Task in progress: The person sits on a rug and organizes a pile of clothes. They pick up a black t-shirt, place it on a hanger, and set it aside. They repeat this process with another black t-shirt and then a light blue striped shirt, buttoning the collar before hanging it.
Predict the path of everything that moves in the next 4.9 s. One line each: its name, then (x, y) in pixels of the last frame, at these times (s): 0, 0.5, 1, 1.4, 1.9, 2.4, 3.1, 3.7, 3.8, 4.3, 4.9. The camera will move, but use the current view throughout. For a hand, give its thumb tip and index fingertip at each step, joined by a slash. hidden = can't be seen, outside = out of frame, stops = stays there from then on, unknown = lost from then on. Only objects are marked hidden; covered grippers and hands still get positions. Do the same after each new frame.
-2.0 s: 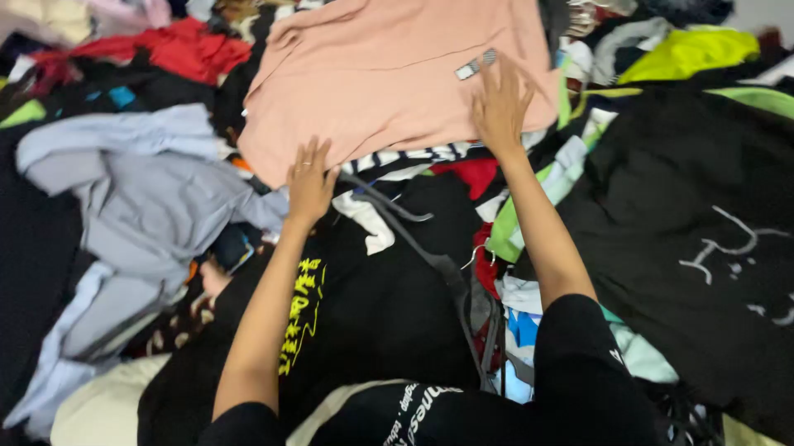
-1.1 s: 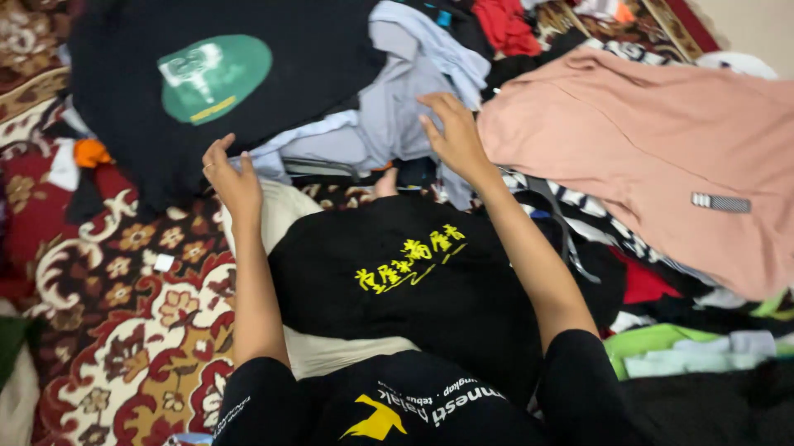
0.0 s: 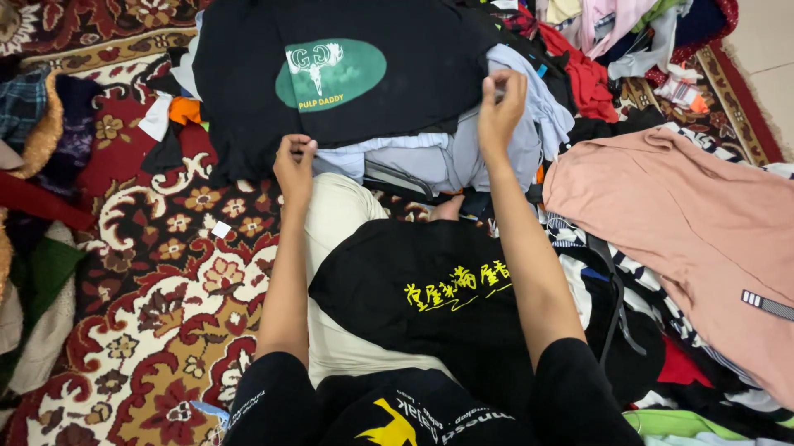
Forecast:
black t-shirt with green oval logo: (335, 77) (343, 85) (345, 90) (351, 114) (359, 141) (378, 157) (419, 252) (427, 129) (432, 101) (407, 136) (411, 134)
left hand: (312, 143)/(308, 142) (304, 153)/(300, 155) (257, 155)/(251, 159) (195, 175)/(186, 176) (228, 203)/(211, 203) (185, 208)/(168, 194) (190, 238)/(176, 225) (230, 90)/(200, 43) (216, 73)/(172, 21) (279, 167)/(241, 150) (234, 182)/(228, 178)
right hand: (489, 75)/(491, 81) (529, 110)/(535, 110) (483, 125)/(487, 129) (567, 120)/(566, 113) (485, 187)/(499, 189) (581, 165)/(582, 159) (699, 252)/(670, 238) (690, 148)/(690, 137) (700, 136)/(715, 122) (538, 199)/(547, 195) (606, 210)/(609, 206)

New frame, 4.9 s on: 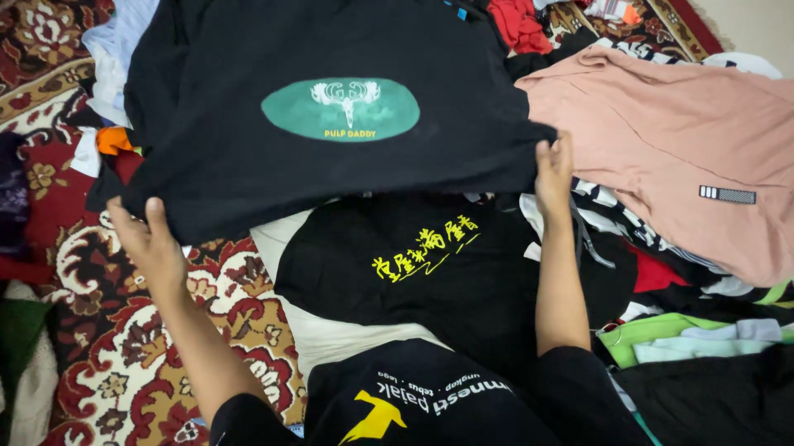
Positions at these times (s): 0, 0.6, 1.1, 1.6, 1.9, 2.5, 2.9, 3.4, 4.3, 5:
black t-shirt with green oval logo: (341, 114) (351, 143) (353, 208) (354, 198) stops
left hand: (150, 200)/(145, 198) (184, 250)/(164, 240) (204, 280)/(194, 285) (344, 124)/(330, 91) (343, 116)/(332, 93) (331, 94)/(329, 85) (331, 93)/(331, 86) (354, 111)/(334, 87) (348, 103)/(343, 78) (379, 121)/(397, 110)
right hand: (542, 143)/(544, 139) (523, 198)/(520, 186) (516, 242)/(519, 241) (374, 116)/(368, 77) (370, 89)/(364, 83) (357, 85)/(350, 85) (359, 84)/(352, 79) (354, 85)/(350, 86) (379, 130)/(377, 104) (505, 217)/(500, 211)

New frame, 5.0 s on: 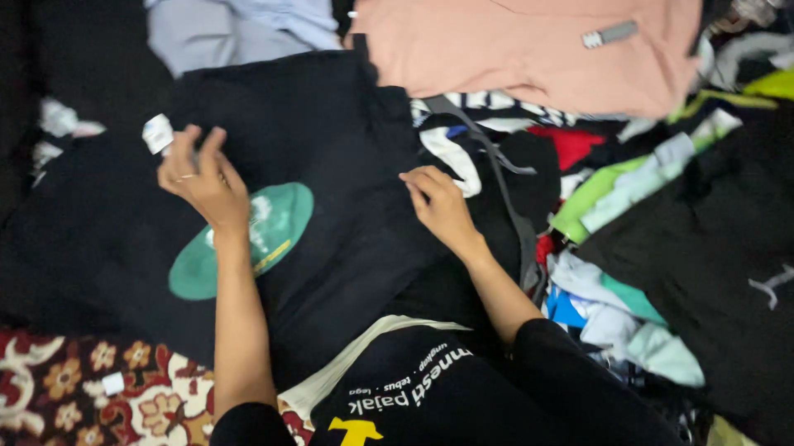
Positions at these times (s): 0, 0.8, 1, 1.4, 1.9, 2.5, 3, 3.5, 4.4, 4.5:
black t-shirt with green oval logo: (258, 242) (258, 242) (258, 242) (258, 242) (258, 242) (247, 245) (248, 241) (240, 245) stops
black plastic hanger: (521, 235) (515, 213) (527, 209) (488, 131) (344, 123) (281, 171) (267, 139) (152, 141) (28, 178) (21, 178)
left hand: (211, 154)/(222, 133) (516, 197)/(512, 196) (500, 176)/(506, 180) (377, 149)/(385, 142) (378, 226)/(372, 215) (48, 186)/(34, 171) (45, 162)/(50, 165) (37, 167)/(40, 171) (42, 176)/(13, 173) (30, 175)/(5, 175)
right hand: (405, 184)/(397, 182) (513, 231)/(517, 220) (518, 217)/(526, 201) (463, 179)/(469, 159) (348, 169)/(370, 113) (294, 177)/(289, 168) (289, 150)/(292, 143) (194, 140)/(194, 131) (148, 163)/(141, 166) (178, 151)/(168, 148)

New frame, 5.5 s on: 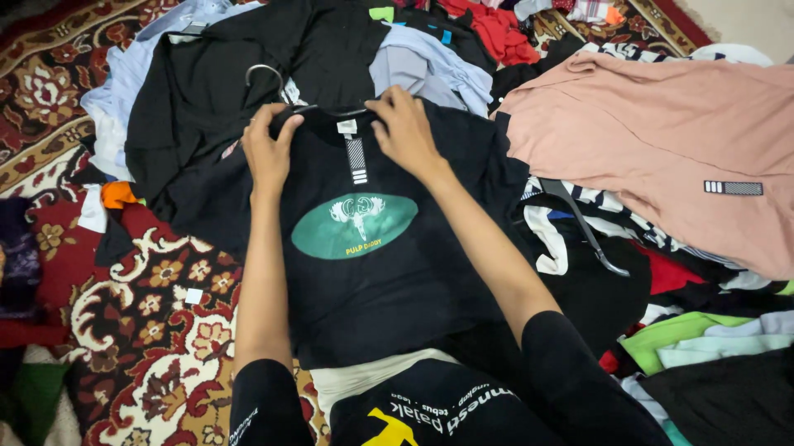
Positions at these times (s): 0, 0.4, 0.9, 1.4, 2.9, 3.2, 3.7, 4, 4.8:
black plastic hanger: (292, 111) (316, 103) (323, 83) (319, 85) (344, 83) stops
left hand: (302, 116)/(288, 107) (290, 122)/(273, 113) (282, 118)/(267, 113) (281, 122)/(268, 111) (257, 163)/(227, 145) (317, 152)/(291, 126) stops
right hand: (375, 124)/(367, 106) (372, 114)/(378, 106) (394, 92)/(406, 75) (397, 93)/(405, 96) (363, 123)/(363, 90) (367, 170)/(358, 145) (463, 113)/(472, 118) (484, 116)/(499, 124) (410, 106)/(416, 98)

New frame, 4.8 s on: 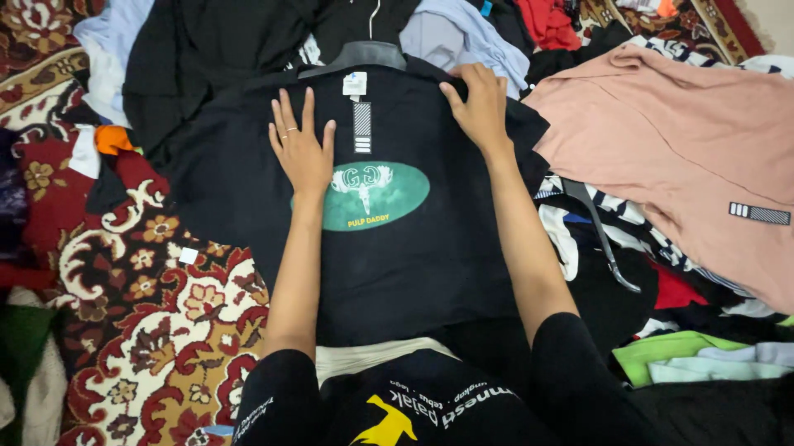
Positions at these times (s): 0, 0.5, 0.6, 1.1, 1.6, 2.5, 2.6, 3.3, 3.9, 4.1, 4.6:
black t-shirt with green oval logo: (365, 198) (366, 197) (366, 196) (393, 197) (503, 121) (634, 152) (649, 141) (725, 131) (715, 152) stops
black plastic hanger: (370, 55) (359, 49) (365, 42) (471, 11) hidden hidden hidden hidden outside outside hidden
left hand: (331, 119)/(309, 90) (330, 122)/(308, 91) (330, 127)/(309, 94) (312, 187)/(261, 164) (347, 215)/(335, 222) (458, 163)/(452, 163) (469, 106)/(446, 117) (611, 166)/(615, 126) (531, 168)/(536, 145) (501, 159)/(513, 139) (470, 151)/(482, 132)
right hand: (442, 85)/(449, 77) (428, 77)/(433, 69) (437, 72)/(443, 66) (549, 66)/(562, 62) (777, 100)/(788, 105) outside outside outside outside (784, 257)/outside (613, 180)/(621, 170)

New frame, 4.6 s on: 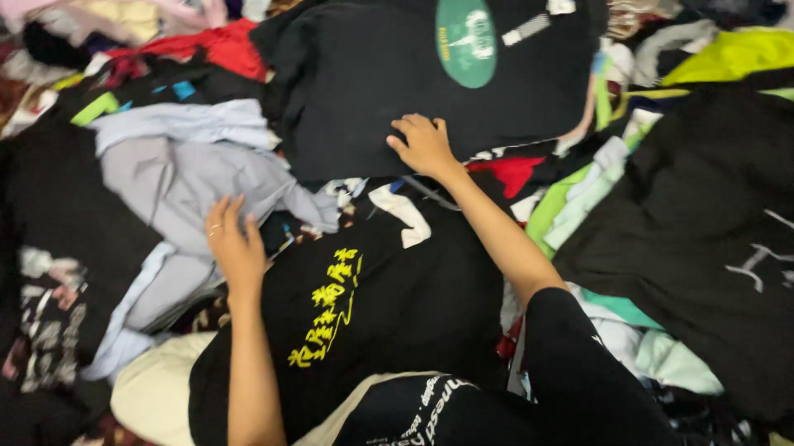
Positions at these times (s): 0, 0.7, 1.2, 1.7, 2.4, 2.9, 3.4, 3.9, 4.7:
black t-shirt with white and pink print: (56, 260) (56, 260) (74, 279) (124, 263) (200, 282) (218, 267) (219, 268) (270, 324) (287, 316)
left hand: (251, 219)/(241, 199) (94, 349)/(55, 352) (53, 387)/(84, 387) (45, 402)/(67, 397) outside (95, 384)/(73, 387) (56, 384)/(52, 392) outside outside
right hand: (389, 139)/(392, 124) (179, 264)/(148, 245) (137, 236)/(142, 228) (223, 208)/(224, 200) (325, 191)/(324, 180) (316, 211)/(322, 209) (321, 215)/(327, 205) (367, 204)/(373, 189) (363, 210)/(367, 210)

